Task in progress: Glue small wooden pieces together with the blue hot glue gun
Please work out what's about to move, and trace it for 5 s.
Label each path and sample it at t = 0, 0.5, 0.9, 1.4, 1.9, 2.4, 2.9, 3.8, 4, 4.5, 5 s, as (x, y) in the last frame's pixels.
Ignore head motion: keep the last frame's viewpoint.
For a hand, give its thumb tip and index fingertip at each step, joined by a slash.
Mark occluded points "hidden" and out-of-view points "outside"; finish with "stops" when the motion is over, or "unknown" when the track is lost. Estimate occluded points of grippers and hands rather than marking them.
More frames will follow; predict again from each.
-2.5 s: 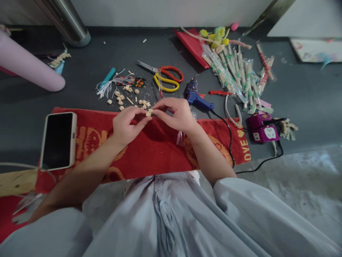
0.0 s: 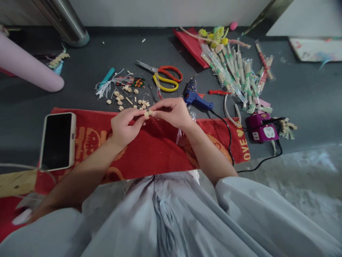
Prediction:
small glued wooden piece assembly: (148, 114) (148, 113) (147, 113) (146, 107) (142, 104) (128, 95) (137, 101) (146, 106) (146, 106) (144, 105) (146, 109)
left hand: (147, 115)/(146, 114) (146, 115)/(145, 114) (146, 115)/(145, 113) (143, 109)/(141, 108) (141, 102)/(139, 105) (129, 96)/(133, 97) (136, 99)/(139, 103) (146, 107)/(144, 111) (144, 108)/(144, 112) (141, 105)/(141, 107) (144, 112)/(143, 106)
right hand: (148, 114)/(148, 112) (147, 115)/(148, 113) (147, 114)/(148, 113) (151, 108)/(146, 104) (169, 90)/(165, 92) (169, 87)/(170, 94) (151, 104)/(151, 107) (149, 107)/(149, 110) (150, 109)/(150, 111) (158, 101)/(160, 105) (161, 98)/(163, 105)

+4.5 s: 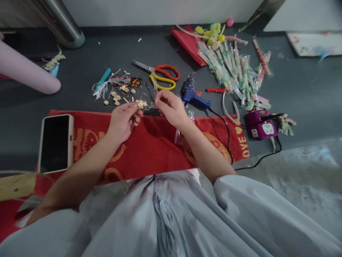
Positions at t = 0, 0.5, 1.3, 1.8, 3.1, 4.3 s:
small glued wooden piece assembly: (141, 105) (143, 109) (144, 113) stops
left hand: (138, 105)/(137, 107) (141, 112)/(140, 107) (140, 116)/(141, 110) (141, 116)/(140, 112) (143, 117)/(139, 114) (142, 116)/(136, 111)
right hand: (155, 101)/(157, 105) (158, 97)/(160, 104) (144, 117)/(143, 113) (144, 118)/(143, 115) (144, 115)/(143, 108) (144, 116)/(144, 111)

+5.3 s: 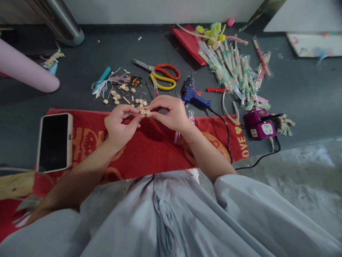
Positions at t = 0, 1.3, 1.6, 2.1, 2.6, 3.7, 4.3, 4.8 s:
left hand: (145, 115)/(136, 112) (144, 114)/(141, 109) (143, 114)/(140, 108) (142, 115)/(140, 111) (141, 115)/(141, 111) (143, 110)/(140, 107) (146, 112)/(141, 113) (147, 111)/(142, 115)

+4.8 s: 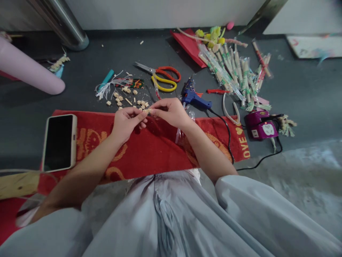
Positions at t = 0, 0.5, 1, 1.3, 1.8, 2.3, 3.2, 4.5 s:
small glued wooden piece assembly: (146, 111) (146, 109) (147, 109) (147, 108) (148, 110) (148, 110) (150, 115) (149, 118)
left hand: (149, 112)/(144, 116) (147, 112)/(143, 109) (144, 113)/(143, 108) (140, 110)/(138, 102) (148, 111)/(144, 112) (146, 114)/(143, 110) (147, 118)/(146, 117) (139, 112)/(141, 108)
right hand: (146, 110)/(148, 112) (146, 112)/(145, 109) (146, 114)/(145, 109) (146, 112)/(146, 108) (148, 115)/(145, 108) (161, 95)/(167, 99) (158, 102)/(161, 107) (151, 119)/(149, 120)

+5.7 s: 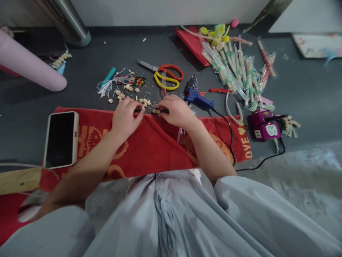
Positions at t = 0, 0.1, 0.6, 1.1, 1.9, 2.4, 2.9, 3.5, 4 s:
right hand: (162, 113)/(157, 111) (165, 110)/(158, 110) (163, 112)/(159, 110) (161, 113)/(158, 112) (160, 112)/(157, 112) (161, 112)/(156, 110) (160, 112)/(157, 113) (165, 112)/(159, 112) (160, 95)/(163, 105)

